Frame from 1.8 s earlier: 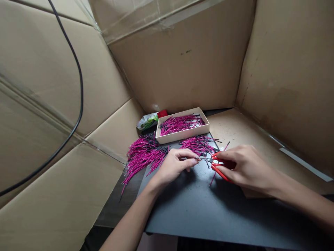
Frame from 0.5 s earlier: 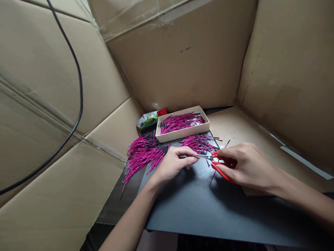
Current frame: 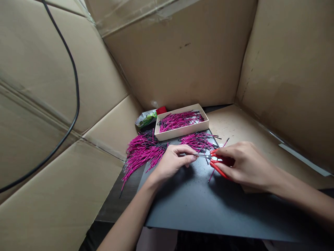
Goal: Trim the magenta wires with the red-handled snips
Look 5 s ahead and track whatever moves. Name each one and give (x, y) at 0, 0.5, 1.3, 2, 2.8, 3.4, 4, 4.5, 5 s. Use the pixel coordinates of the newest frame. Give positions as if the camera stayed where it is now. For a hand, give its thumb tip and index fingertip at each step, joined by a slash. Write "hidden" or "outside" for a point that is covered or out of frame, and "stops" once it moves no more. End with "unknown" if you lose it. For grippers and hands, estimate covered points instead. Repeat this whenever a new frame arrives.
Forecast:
red-handled snips: (215, 160) (215, 161) (214, 161) (214, 160) (214, 159) (214, 158) (216, 154) (219, 149) (218, 150)
magenta wire with black tip: (197, 155) (198, 156) (197, 155) (168, 149) (170, 144) hidden hidden hidden hidden
left hand: (198, 159)/(199, 160) (198, 160)/(199, 160) (198, 160)/(199, 160) (164, 144)/(162, 144) (168, 148)/(165, 152) (175, 149)/(172, 149) (192, 143)/(193, 145) (198, 145)/(200, 146) (198, 145)/(200, 145)
right hand: (217, 162)/(213, 160) (217, 163)/(213, 161) (216, 163)/(214, 164) (215, 163)/(222, 169) (215, 162)/(215, 164) (215, 161)/(221, 166) (218, 158)/(220, 161) (219, 153)/(220, 153) (220, 154)/(218, 154)

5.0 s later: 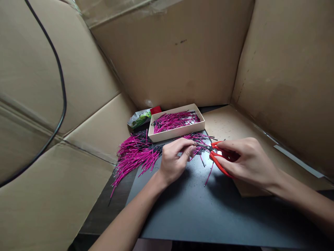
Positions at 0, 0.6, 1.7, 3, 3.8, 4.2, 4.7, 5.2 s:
left hand: (194, 148)/(197, 147) (193, 147)/(196, 148) (194, 148)/(197, 149) (189, 144)/(193, 145) (193, 152)/(192, 152) (189, 150)/(191, 153) (189, 144)/(191, 144) (191, 147)/(194, 149)
right hand: (217, 157)/(215, 156) (215, 157)/(217, 160) (216, 158)/(211, 155) (215, 154)/(215, 155) (214, 153)/(223, 160) (215, 152)/(224, 160) (217, 152)/(213, 148) (216, 156)/(213, 153)

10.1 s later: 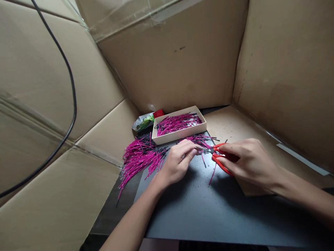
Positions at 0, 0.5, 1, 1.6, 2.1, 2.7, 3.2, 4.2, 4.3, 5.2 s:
magenta wire with black tip: (201, 149) (201, 149) (201, 148) (201, 149) (200, 149) (201, 150) (201, 148) (200, 147) (200, 148) (178, 144)
left hand: (198, 151)/(202, 154) (197, 150)/(202, 153) (197, 150)/(201, 153) (197, 150)/(202, 152) (197, 150)/(203, 151) (197, 150)/(203, 151) (197, 150)/(202, 150) (198, 149)/(199, 150) (198, 150)/(199, 151) (177, 143)/(178, 146)
right hand: (218, 157)/(215, 156) (219, 158)/(216, 157) (219, 158)/(218, 158) (218, 160)/(222, 166) (218, 161)/(218, 165) (218, 160)/(219, 164) (217, 158)/(217, 161) (217, 158)/(216, 158) (217, 159)/(215, 159) (217, 154)/(224, 159)

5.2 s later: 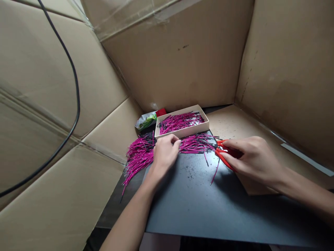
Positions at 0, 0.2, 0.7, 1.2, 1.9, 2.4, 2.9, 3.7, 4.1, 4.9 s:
red-handled snips: (220, 149) (220, 149) (219, 149) (221, 146) (224, 142) (224, 144) (224, 144) (224, 142) (224, 141) (222, 144)
left hand: (180, 142)/(180, 145) (172, 147)/(173, 145) (193, 144)/(194, 140) (186, 135)/(193, 140) (212, 166)/(215, 141) (218, 174)/(220, 145) (220, 173)/(219, 144) (209, 153)/(203, 128) (210, 155)/(205, 132) (216, 163)/(212, 140)
right hand: (220, 153)/(226, 158) (219, 153)/(227, 159) (219, 153)/(227, 159) (220, 148)/(222, 149) (226, 144)/(227, 145) (226, 146)/(230, 149) (225, 145)/(229, 147) (220, 142)/(217, 148) (220, 140)/(217, 146) (219, 143)/(212, 147)

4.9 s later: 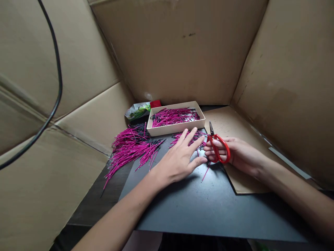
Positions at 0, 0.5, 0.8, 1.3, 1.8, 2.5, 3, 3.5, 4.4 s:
red-handled snips: (216, 143) (218, 141) (220, 138) (222, 138) (221, 137) (219, 139) (217, 143) (212, 150) (211, 150)
magenta wire with black tip: hidden hidden hidden hidden (183, 139) (190, 139) (189, 137) (191, 140) (194, 142)
left hand: (208, 161)/(206, 139) (211, 169)/(212, 144) (203, 158)/(205, 138) (182, 147)/(185, 148) (180, 142)/(182, 144) (187, 142)/(192, 142) (187, 142)/(191, 133) (190, 141)/(192, 143) (192, 143)/(193, 145)
right hand: (213, 142)/(205, 146) (214, 140)/(206, 140) (217, 136)/(210, 138) (217, 137)/(212, 139) (217, 137)/(211, 142) (216, 140)/(209, 144) (213, 148)/(210, 151) (211, 153)/(214, 158) (210, 153)/(209, 156)

